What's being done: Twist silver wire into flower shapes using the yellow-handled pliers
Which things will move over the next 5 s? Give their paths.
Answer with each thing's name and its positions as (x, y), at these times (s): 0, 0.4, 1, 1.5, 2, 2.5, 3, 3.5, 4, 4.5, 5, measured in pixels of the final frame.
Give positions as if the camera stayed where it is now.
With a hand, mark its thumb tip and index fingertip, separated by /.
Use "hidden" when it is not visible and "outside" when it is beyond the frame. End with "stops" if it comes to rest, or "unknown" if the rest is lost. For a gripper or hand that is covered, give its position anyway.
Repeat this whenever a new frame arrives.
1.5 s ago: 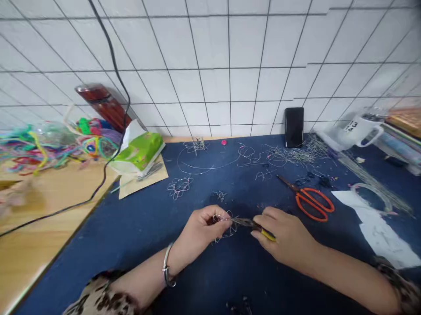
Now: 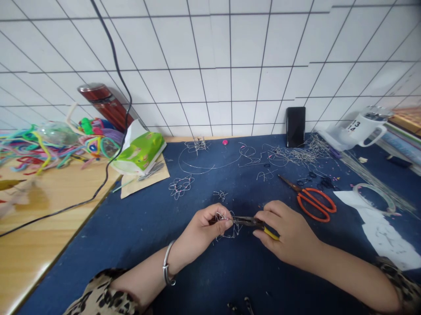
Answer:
yellow-handled pliers: (257, 223) (255, 225) (254, 226) (254, 225) (255, 223) (256, 222) (258, 215) (255, 217) (249, 214) (238, 204) (232, 202)
silver wire flower ring: (228, 226) (228, 227) (228, 228) (228, 228) (229, 230) (229, 230) (228, 226) (237, 230) (234, 233) (223, 226) (220, 218)
left hand: (232, 221)/(231, 222) (233, 224)/(232, 227) (234, 224)/(231, 226) (234, 225)/(231, 227) (233, 221)/(233, 224) (231, 216)/(235, 216) (229, 212)/(232, 214) (235, 217)/(237, 218) (232, 220)/(235, 219) (226, 221)/(226, 213) (223, 207)/(221, 207)
right hand: (260, 232)/(257, 221) (259, 230)/(256, 223) (259, 230)/(256, 225) (257, 231)/(253, 226) (257, 232)/(254, 226) (257, 232)/(255, 225) (258, 225)/(255, 218) (253, 227)/(251, 224) (248, 224)/(251, 228) (236, 213)/(239, 217) (231, 212)/(231, 211)

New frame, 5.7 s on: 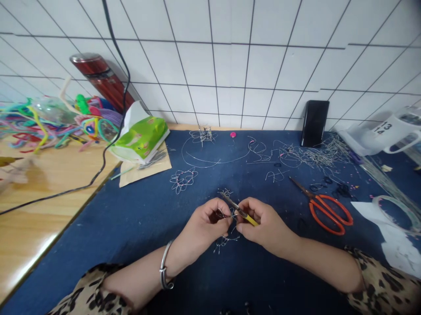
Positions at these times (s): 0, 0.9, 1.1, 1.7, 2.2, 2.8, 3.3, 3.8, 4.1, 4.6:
yellow-handled pliers: (241, 212) (242, 209) (243, 208) (246, 206) (245, 208) (244, 210) (250, 203) (259, 198) (262, 196) (258, 197)
silver wire flower ring: (229, 229) (229, 232) (229, 232) (230, 231) (231, 232) (229, 228) (232, 226) (237, 219) stops
left hand: (232, 220)/(231, 216) (232, 221)/(232, 220) (232, 221)/(231, 221) (233, 220)/(232, 218) (231, 221)/(230, 221) (230, 214)/(227, 216) (232, 214)/(230, 215) (234, 215)/(227, 219) (236, 223)/(229, 219) (225, 203)/(225, 201)
right hand: (239, 228)/(239, 217) (238, 226)/(239, 215) (240, 225)/(239, 215) (241, 223)/(242, 214) (240, 225)/(241, 215) (238, 227)/(239, 216) (242, 220)/(244, 213) (249, 212)/(252, 207) stops

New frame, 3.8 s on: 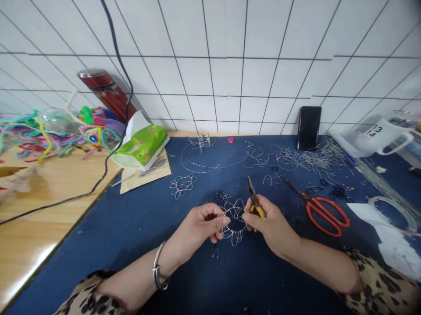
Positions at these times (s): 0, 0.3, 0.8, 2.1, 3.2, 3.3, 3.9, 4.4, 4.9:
left hand: (231, 218)/(225, 222) (233, 226)/(227, 222) (222, 207)/(223, 205) (221, 213)/(223, 206) (219, 207)/(219, 206) (218, 206)/(219, 205) (221, 209)/(221, 207) (222, 209)/(223, 209) (220, 208)/(219, 207)
right hand: (245, 215)/(248, 210) (247, 213)/(249, 208) (246, 214)/(248, 209) (244, 215)/(245, 210) (249, 207)/(243, 213) (247, 210)/(243, 216) (246, 214)/(247, 222) (245, 214)/(245, 219) (237, 241)/(240, 192)

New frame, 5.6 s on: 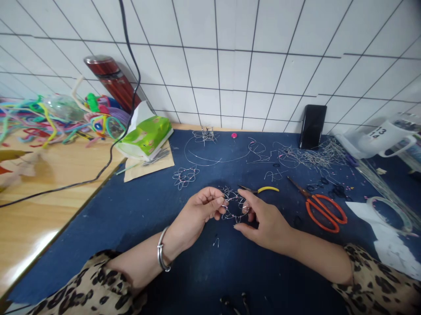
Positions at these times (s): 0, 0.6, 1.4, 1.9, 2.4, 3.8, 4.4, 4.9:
left hand: (224, 200)/(224, 200) (225, 199)/(225, 199) (227, 203)/(227, 199) (223, 208)/(227, 192) stops
right hand: (240, 226)/(239, 190) (240, 226)/(239, 193) (241, 224)/(240, 191) (241, 223)/(240, 191) (243, 221)/(240, 191) (250, 205)/(246, 209) (247, 206)/(242, 205) (247, 207)/(241, 201)

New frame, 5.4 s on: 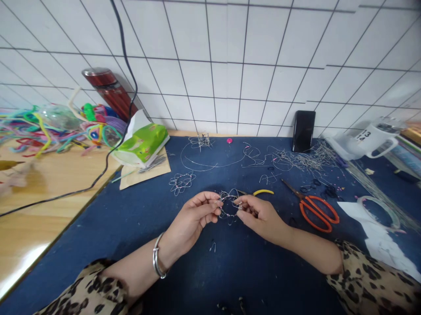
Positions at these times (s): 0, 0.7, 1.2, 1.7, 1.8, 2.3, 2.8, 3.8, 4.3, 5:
silver wire flower ring: (230, 206) (229, 208) (230, 210) (230, 210) (230, 210) (230, 214) (229, 219) (230, 232) (231, 232) (230, 229)
small bent wire piece: hidden hidden hidden hidden hidden hidden hidden hidden (214, 192) (233, 216)
left hand: (219, 204)/(220, 197) (221, 207)/(222, 200) (221, 208)/(222, 201) (220, 209)/(223, 201) (220, 209)/(223, 201) (221, 206)/(222, 203) (217, 213)/(221, 210) (215, 193)/(218, 194) (210, 190)/(212, 194) (228, 216)/(230, 220)
right hand: (239, 213)/(235, 204) (237, 216)/(234, 204) (240, 213)/(236, 203) (241, 212)/(237, 203) (241, 212)/(237, 203) (241, 212)/(236, 210) (240, 213)/(241, 217) (239, 223)/(236, 221) (239, 222)/(235, 220) (237, 220)/(238, 224)

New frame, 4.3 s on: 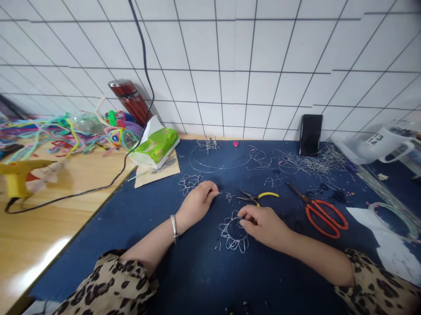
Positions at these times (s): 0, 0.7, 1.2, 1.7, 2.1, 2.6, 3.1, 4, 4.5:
silver wire flower ring: (236, 232) (234, 228) (234, 228) (234, 228) (233, 225) (233, 219) (234, 228) (234, 231) (238, 229)
small bent wire piece: (220, 192) (238, 216) (245, 213) (239, 219) (238, 216) stops
left hand: (216, 191)/(218, 194) (233, 215)/(235, 219) (225, 207)/(225, 214) (226, 221)/(228, 219) (230, 221)/(230, 213) (231, 215)/(230, 212) (233, 220)/(232, 216) (233, 220)/(233, 214) (233, 225)/(236, 215)
right hand: (243, 222)/(240, 220) (242, 219)/(242, 224) (248, 212)/(249, 218) (245, 222)/(245, 229) (246, 221)/(243, 226) (247, 220)/(243, 225) (245, 220)/(243, 223) (244, 214)/(244, 219) (245, 216)/(244, 220)

